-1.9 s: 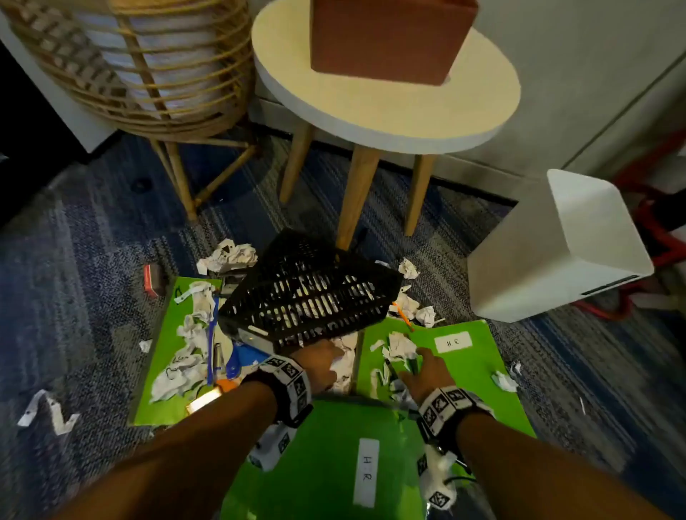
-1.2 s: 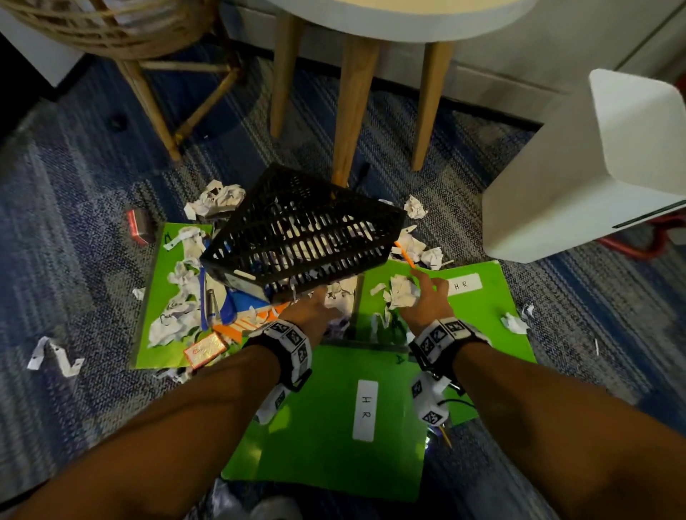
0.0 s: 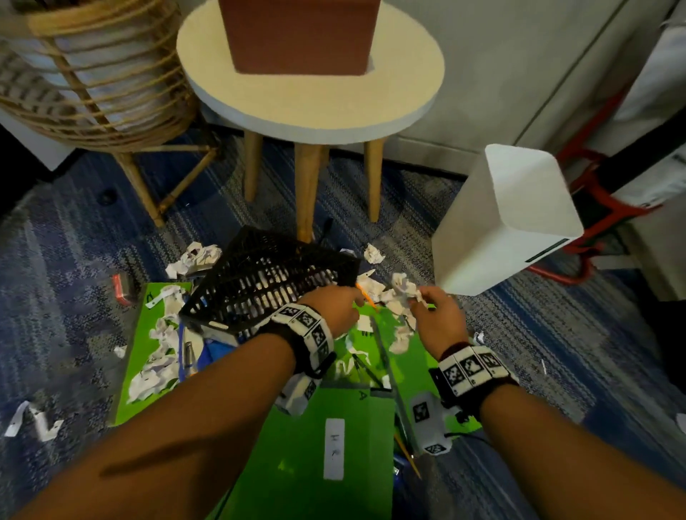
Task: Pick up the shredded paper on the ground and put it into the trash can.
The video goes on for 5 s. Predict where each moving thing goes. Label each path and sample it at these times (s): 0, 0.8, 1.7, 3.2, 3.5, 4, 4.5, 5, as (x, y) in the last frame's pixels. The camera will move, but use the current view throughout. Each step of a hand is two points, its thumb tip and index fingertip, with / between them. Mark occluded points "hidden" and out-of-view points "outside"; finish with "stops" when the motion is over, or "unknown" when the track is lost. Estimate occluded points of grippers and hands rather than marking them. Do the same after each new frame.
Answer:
crumpled shredded paper wad: (403, 298) (534, 191) hidden hidden hidden hidden hidden hidden
bunch of shredded paper: hidden hidden hidden (316, 349) (336, 320) (450, 189) (484, 203) (496, 165)
small white paper scrap: (465, 353) (465, 353) (465, 353) (418, 348) (436, 287) (503, 196) hidden hidden
left hand: (349, 312)/(356, 307) (338, 346)/(344, 340) (327, 349)/(326, 346) (303, 358)/(307, 343) (330, 315)/(336, 312) (443, 208)/(446, 182) (481, 212)/(492, 190) (494, 143)/(488, 116)
right hand: (408, 302)/(408, 297) (536, 197)/(554, 179) (448, 251)/(445, 235) (415, 357)/(407, 355) (427, 295)/(420, 278) (490, 208)/(500, 184) (462, 222)/(474, 166) (497, 181)/(505, 166)

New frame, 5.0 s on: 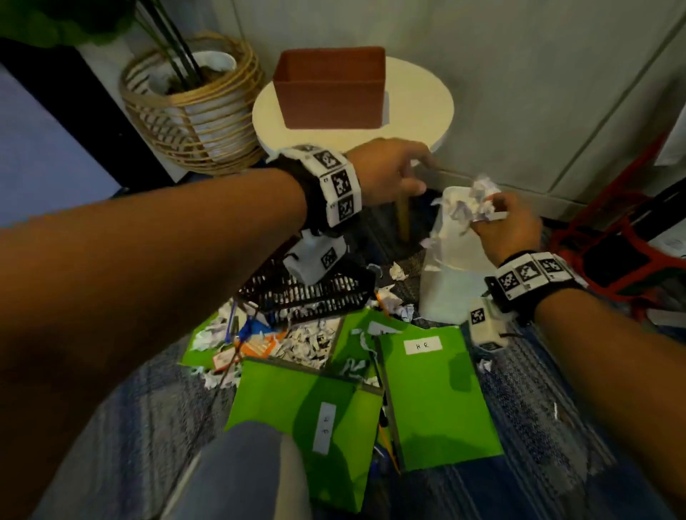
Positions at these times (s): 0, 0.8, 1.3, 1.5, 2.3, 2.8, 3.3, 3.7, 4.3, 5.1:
clump of paper strips: hidden hidden (351, 366) (341, 382) (362, 358) (437, 276) hidden hidden hidden hidden
small bunch of paper shreds: hidden hidden (294, 367) (294, 367) (305, 350) (364, 272) (445, 228) (461, 229) (450, 257) hidden
left hand: (427, 191)/(434, 170) (345, 333)/(352, 335) (296, 373)/(299, 361) (295, 369)/(301, 353) (313, 371)/(319, 359) (362, 286)/(364, 277) (453, 232)/(439, 225) (466, 238)/(453, 228) (420, 253)/(420, 243) (264, 349)/(262, 348)
right hand: (472, 217)/(482, 205) (382, 366)/(373, 363) (344, 376)/(361, 357) (330, 395)/(344, 374) (362, 370)/(375, 347) (428, 291)/(443, 277) (464, 256)/(481, 244) (507, 272)/(492, 255) (474, 231)/(471, 218) (309, 374)/(300, 361)

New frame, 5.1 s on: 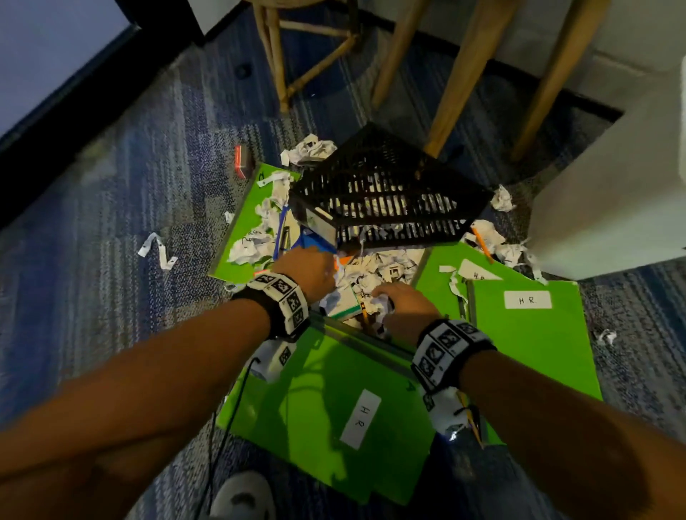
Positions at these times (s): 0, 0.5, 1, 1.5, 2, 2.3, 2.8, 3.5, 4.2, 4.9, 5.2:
tangle of shredded paper: (391, 268) (391, 268) (391, 268) (391, 268) (381, 275) (389, 265) (638, 180) outside hidden hidden hidden
small crumpled paper piece: hidden hidden hidden hidden hidden hidden (561, 189) outside hidden hidden hidden
tiny paper scrap: (607, 338) (607, 338) (607, 338) (607, 338) (607, 338) (607, 338) (607, 338) (607, 338) (607, 338) (593, 352) (565, 305)
left hand: (331, 275)/(326, 273) (324, 313)/(337, 277) (318, 310)/(324, 302) (297, 303)/(292, 280) (284, 311)/(272, 297) (301, 281)/(295, 264) (535, 202)/(531, 189) outside outside (463, 266)/(462, 263) (444, 300)/(471, 285)
right hand: (387, 316)/(373, 297) (359, 322)/(347, 282) (363, 322)/(373, 304) (371, 323)/(359, 271) (385, 292)/(381, 275) (389, 277)/(394, 259) (604, 201)/(639, 180) outside outside (594, 358)/(586, 351) (566, 308)/(557, 305)

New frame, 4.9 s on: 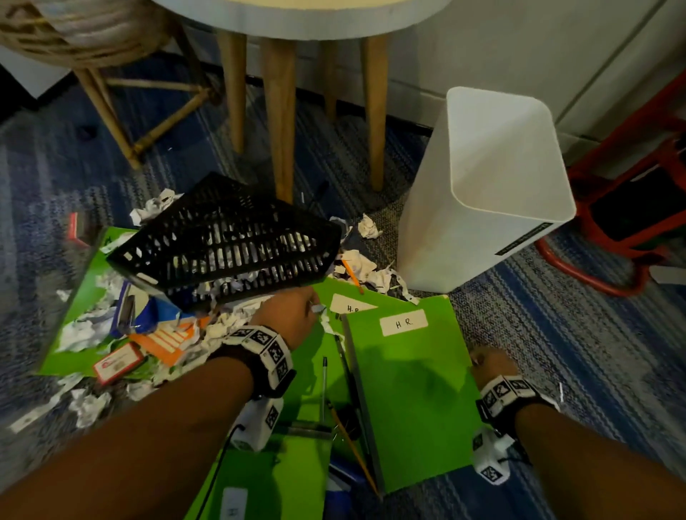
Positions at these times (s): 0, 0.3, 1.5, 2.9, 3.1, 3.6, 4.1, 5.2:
black mesh file holder: (225, 244) (225, 244) (225, 244) (225, 244) (225, 244) (225, 244) (225, 244) (206, 240)
green folder with grey spine: (268, 477) (268, 477) (268, 477) (268, 477) (268, 477) outside (228, 410) (357, 378)
tiny paper scrap: (474, 360) (431, 321) hidden hidden hidden hidden hidden hidden
left hand: (314, 307)/(317, 302) (313, 344)/(341, 320) (346, 255)/(349, 247) (268, 327)/(279, 328) (217, 376)/(213, 384) (197, 414)/(206, 400) (235, 350)/(242, 340) (174, 318)/(169, 282)
right hand: (475, 366)/(469, 360) (432, 325)/(424, 323) (390, 295)/(389, 269) (382, 271)/(370, 258) (306, 412)/(298, 400) (296, 453)/(297, 429) (317, 318)/(320, 294) (218, 312)/(238, 286)

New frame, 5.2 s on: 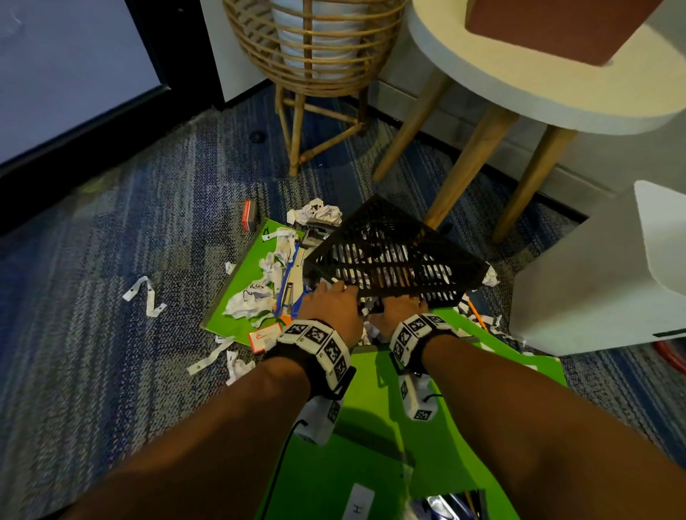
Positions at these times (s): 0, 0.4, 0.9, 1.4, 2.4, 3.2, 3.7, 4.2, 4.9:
black mesh file holder: (391, 255) (391, 258) (390, 258) (395, 266) (392, 270) (392, 273) (395, 262) stops
wad of white paper shreds: hidden (379, 323) (371, 324) (370, 333) (367, 338) (448, 344) (672, 336) outside outside
left hand: (361, 315)/(354, 282) (356, 314)/(351, 280) (350, 318)/(348, 286) (352, 325)/(349, 304) (349, 353)/(351, 330) (368, 337)/(361, 311) (664, 353)/(648, 330) outside outside/(684, 246)
right hand: (371, 318)/(382, 300) (369, 345)/(369, 322) (376, 333)/(384, 302) (367, 356)/(362, 337) (356, 354)/(372, 349) (447, 375)/(456, 366) (664, 360)/(678, 336) outside outside

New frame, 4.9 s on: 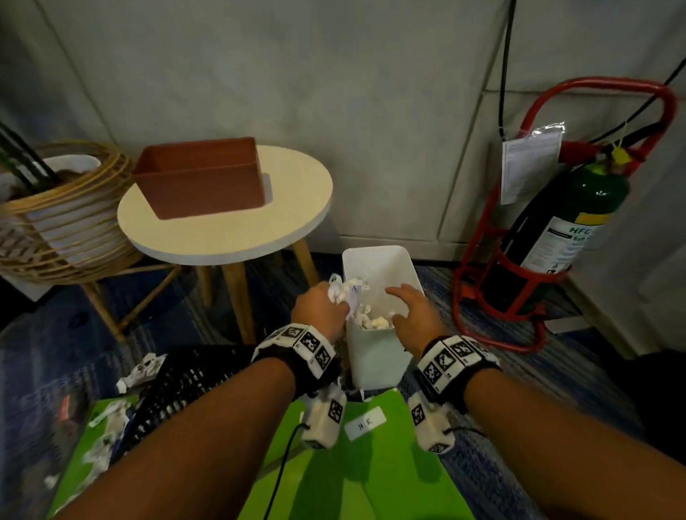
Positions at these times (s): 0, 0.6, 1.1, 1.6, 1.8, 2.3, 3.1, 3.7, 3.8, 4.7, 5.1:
green folder with grey spine: (316, 477) (316, 477) (316, 477) (316, 477) (316, 477) outside outside stops
wad of white paper shreds: (347, 292) (368, 322) hidden hidden hidden hidden hidden hidden hidden hidden hidden
large bunch of shredded paper: hidden hidden (228, 476) (228, 476) (228, 476) (228, 476) outside (233, 515) (231, 512) (234, 458) (241, 451)
left hand: (343, 301)/(338, 306) (347, 358)/(354, 344) (182, 493)/(178, 502) outside outside outside outside outside outside (187, 465)/(196, 438) (192, 469)/(201, 438)
right hand: (397, 319)/(385, 293) (406, 360)/(390, 345) (254, 478)/(242, 487) (223, 491)/(231, 458) (226, 506)/(230, 496) outside/(235, 498) outside (237, 496)/(257, 476) (239, 495)/(259, 471) (241, 508)/(248, 476) (260, 462)/(271, 450)

